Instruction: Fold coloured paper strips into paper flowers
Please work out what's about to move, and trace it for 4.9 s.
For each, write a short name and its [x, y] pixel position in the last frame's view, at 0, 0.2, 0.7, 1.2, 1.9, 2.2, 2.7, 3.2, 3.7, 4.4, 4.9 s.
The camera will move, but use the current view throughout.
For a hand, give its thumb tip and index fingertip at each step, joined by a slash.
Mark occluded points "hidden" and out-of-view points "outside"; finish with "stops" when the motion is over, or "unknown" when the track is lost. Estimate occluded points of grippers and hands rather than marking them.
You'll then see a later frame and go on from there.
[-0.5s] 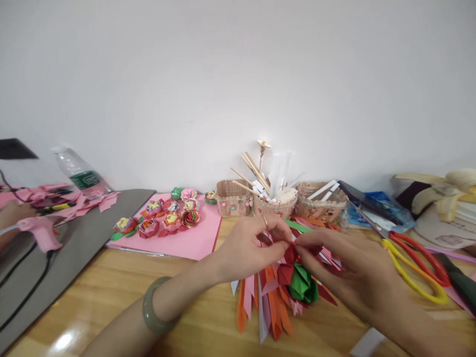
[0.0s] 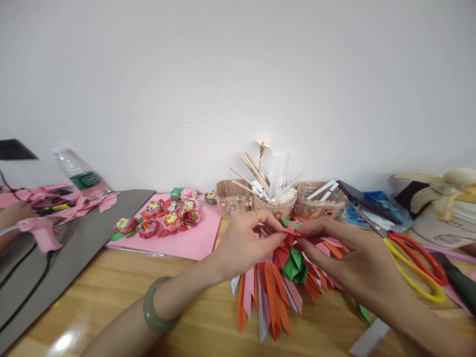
red, green and pink folded paper flower: [291, 253] [295, 252] [290, 237] [287, 231] [284, 229] [284, 225] [296, 242] [297, 248] [300, 240] [295, 263] [296, 265]
left hand: [287, 234]/[285, 238] [288, 234]/[287, 241] [286, 224]/[288, 231] [276, 216]/[278, 223] [270, 212]/[271, 219] [271, 208]/[269, 214] [284, 218]/[278, 224] [296, 236]/[296, 227] [292, 236]/[304, 231] [293, 248]/[290, 244] [299, 247]/[292, 243]
right hand: [301, 240]/[295, 241] [303, 240]/[299, 245] [301, 232]/[300, 236] [288, 234]/[307, 259] [289, 241]/[306, 264] [298, 241]/[322, 263] [299, 227]/[293, 228] [307, 237]/[297, 227] [308, 237]/[303, 234] [294, 249]/[302, 257] [303, 244]/[299, 252]

